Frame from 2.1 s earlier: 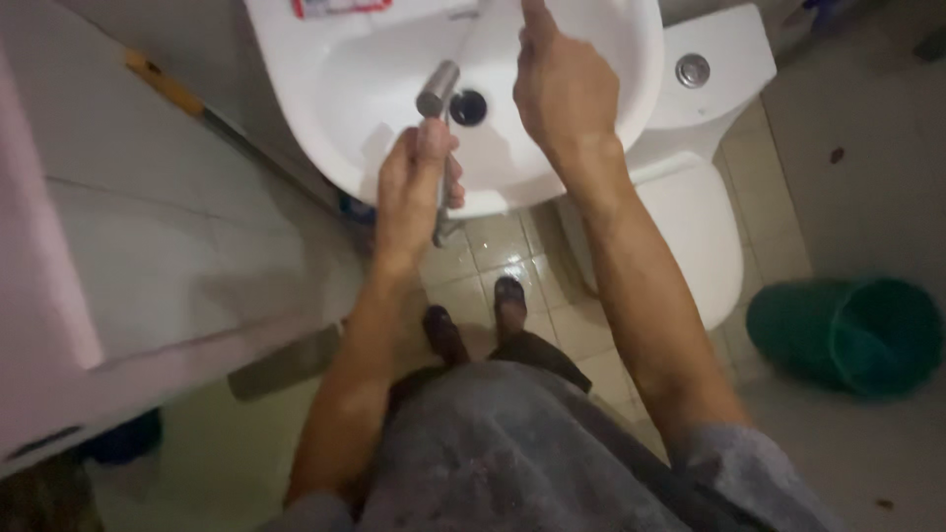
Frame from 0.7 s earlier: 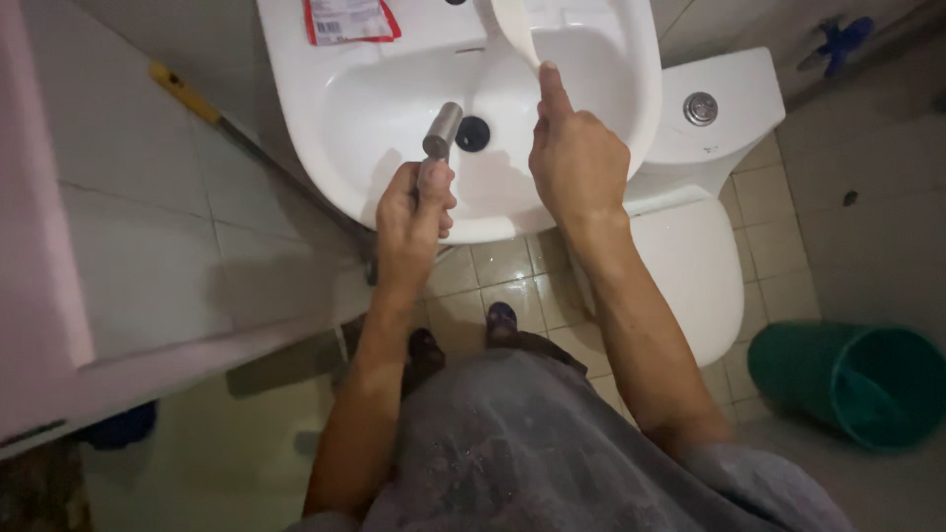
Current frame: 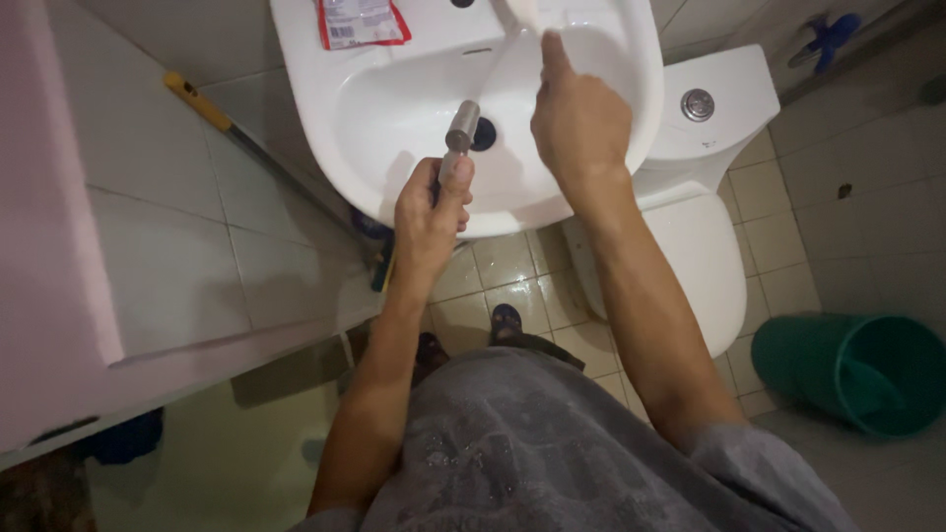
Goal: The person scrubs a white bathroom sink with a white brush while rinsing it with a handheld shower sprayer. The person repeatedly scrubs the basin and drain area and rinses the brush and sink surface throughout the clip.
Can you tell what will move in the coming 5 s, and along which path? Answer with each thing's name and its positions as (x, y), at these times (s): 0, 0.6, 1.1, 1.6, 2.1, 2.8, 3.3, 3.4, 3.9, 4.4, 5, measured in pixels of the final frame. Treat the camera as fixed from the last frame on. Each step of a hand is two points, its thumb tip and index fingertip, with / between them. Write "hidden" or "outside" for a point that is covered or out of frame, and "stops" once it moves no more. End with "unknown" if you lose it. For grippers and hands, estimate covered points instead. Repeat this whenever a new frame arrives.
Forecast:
white scrub brush: (532, 21) (529, 20) (540, 45) (546, 15) (537, 36) (500, 11) (499, 43) (501, 31) (501, 24) (528, 24) (554, 48)
right hand: (547, 81)/(551, 34) (550, 70)/(551, 27) (560, 101)/(562, 59) (568, 64)/(568, 23) (560, 86)/(558, 50) (525, 67)/(522, 19) (523, 106)/(523, 66) (526, 91)/(525, 49) (521, 87)/(522, 46) (551, 84)/(553, 46) (572, 107)/(576, 65)

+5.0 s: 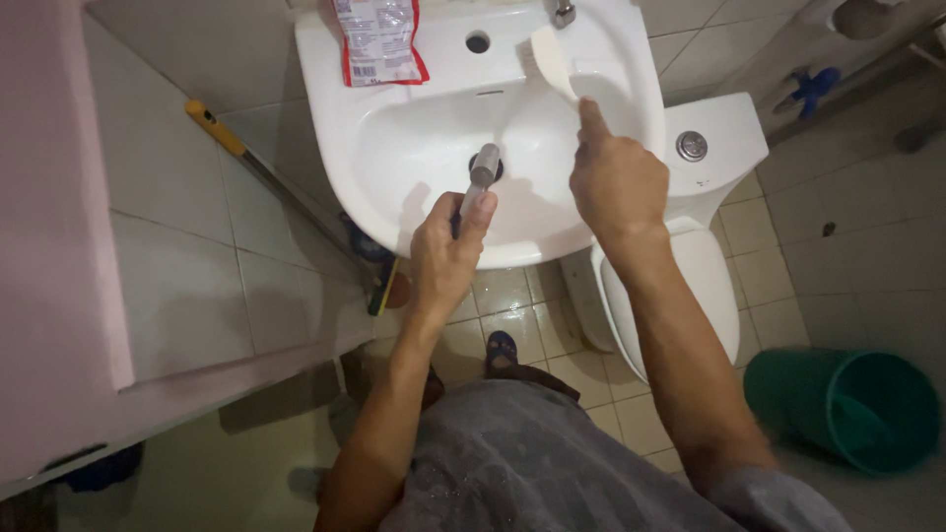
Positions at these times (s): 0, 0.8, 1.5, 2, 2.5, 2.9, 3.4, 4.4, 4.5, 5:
white scrub brush: (566, 87) (542, 92) (524, 73) (512, 79) (526, 100) (509, 68) (544, 147) (521, 106) (519, 98) (511, 101)
right hand: (583, 143)/(586, 103) (560, 149)/(562, 108) (547, 129)/(545, 89) (535, 129)/(534, 89) (545, 148)/(545, 110) (530, 125)/(529, 80) (575, 200)/(570, 161) (544, 154)/(543, 114) (544, 145)/(543, 107) (531, 118)/(529, 92)

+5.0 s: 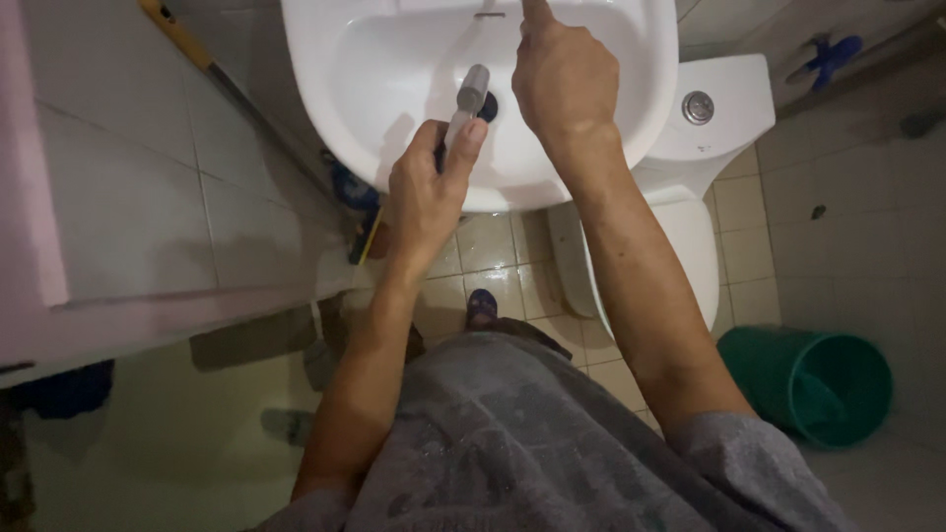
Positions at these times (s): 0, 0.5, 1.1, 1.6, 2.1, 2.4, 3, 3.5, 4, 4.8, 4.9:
white scrub brush: (507, 12) (497, 14) (487, 4) (547, 35) (533, 18) (525, 7) outside (545, 51) outside (540, 52) (551, 51)
right hand: (527, 37)/(527, 5) (518, 71)/(519, 22) (510, 59)/(509, 14) (571, 94)/(574, 45) (542, 31)/outside (549, 67)/(548, 15) (532, 41)/outside (573, 116)/(572, 67) (552, 54)/(553, 9) (566, 110)/(569, 64) (575, 113)/(579, 66)

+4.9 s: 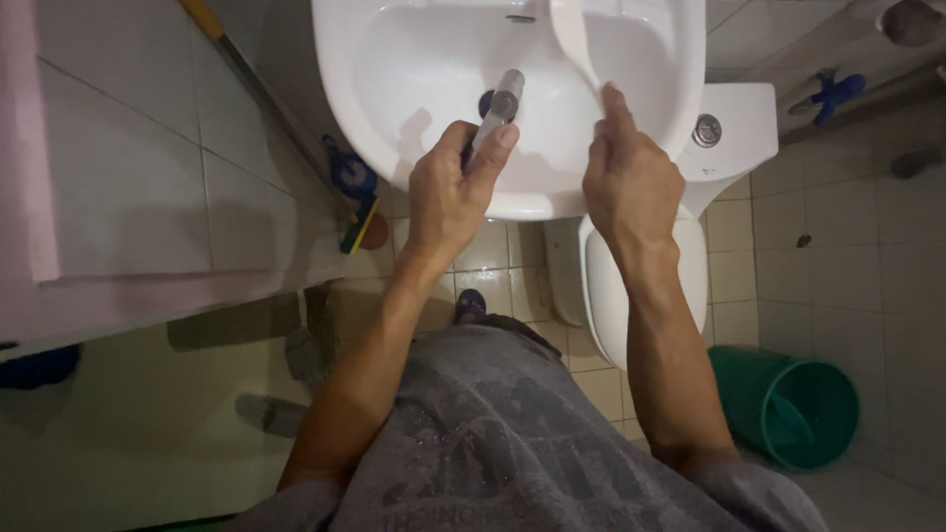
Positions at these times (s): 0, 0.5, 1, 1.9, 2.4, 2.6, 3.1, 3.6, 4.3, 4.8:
metal handheld sprayer: (504, 105) (504, 106) (499, 105) (476, 100) (458, 104) (458, 107) (466, 112) (464, 118) (452, 120) (460, 121)
white scrub brush: (585, 66) (581, 20) outside outside (609, 3) (620, 40) (561, 37) (569, 39) (544, 33) (576, 37)
left hand: (509, 134)/(490, 160) (509, 134)/(489, 161) (504, 133)/(486, 154) (486, 122)/(481, 149) (469, 130)/(470, 145) (467, 135)/(468, 154) (480, 138)/(471, 155) (475, 142)/(470, 152) (464, 146)/(466, 155) (471, 146)/(470, 160)
right hand: (602, 131)/(611, 84) (597, 78)/(604, 31) (580, 67)/(591, 15) (588, 69)/(599, 8) (620, 72)/(626, 18) (632, 101)/(639, 52) (567, 111)/(578, 57) (580, 100)/(590, 54) (560, 94)/(567, 48) (589, 102)/(596, 56)

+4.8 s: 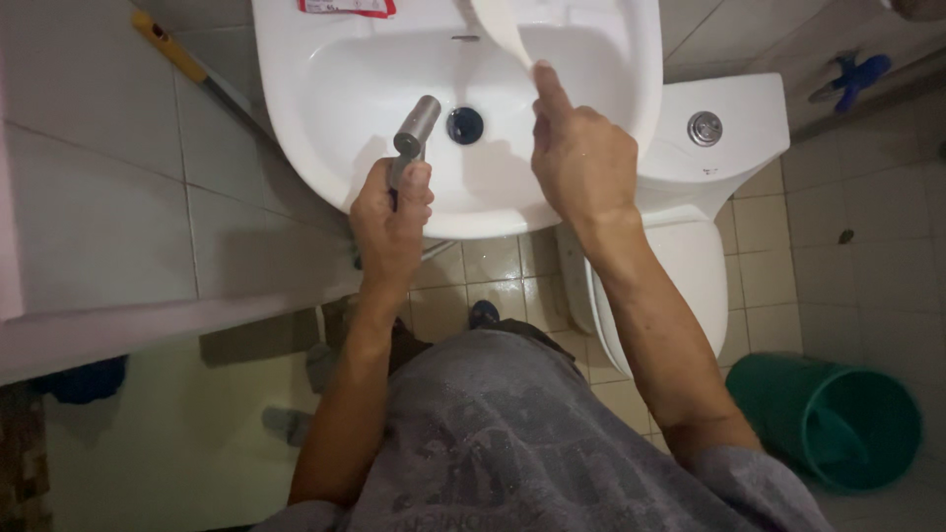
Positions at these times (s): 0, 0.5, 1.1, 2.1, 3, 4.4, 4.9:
white scrub brush: (519, 52) (477, 14) (529, 9) (492, 36) (497, 62) (439, 158) (531, 115)
left hand: (417, 167)/(425, 180) (418, 165)/(423, 180) (422, 167)/(426, 180) (427, 166)/(429, 180) (427, 164)/(429, 179) (442, 176)/(431, 171) (434, 171)/(426, 166)
right hand: (540, 112)/(541, 67) (501, 71)/(501, 23) (552, 80)/(557, 35) (515, 103)/(514, 53) (532, 117)/(526, 76) (464, 176)/(457, 150) (558, 137)/(562, 130)

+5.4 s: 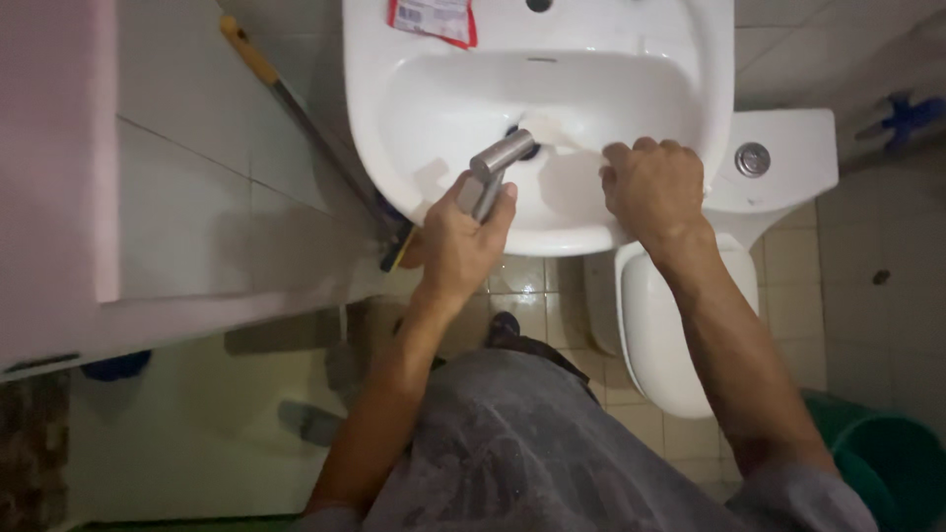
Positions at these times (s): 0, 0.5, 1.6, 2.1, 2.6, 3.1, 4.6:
metal handheld sprayer: (489, 167) (491, 154) (468, 142) (472, 148) (474, 150) (471, 152) (425, 147)
white scrub brush: (573, 146) (571, 155) (564, 150) (564, 150) (564, 150) (564, 150) (493, 30)
red and white plastic pouch: (433, 18) (433, 18) outside outside outside stops
left hand: (510, 189)/(500, 187) (512, 179)/(503, 188) (487, 161)/(483, 168) (496, 168)/(487, 180) (500, 171)/(488, 181) (498, 173)/(487, 187) (453, 163)/(449, 168)
right hand: (607, 171)/(615, 163) (590, 190)/(596, 164) outside unknown

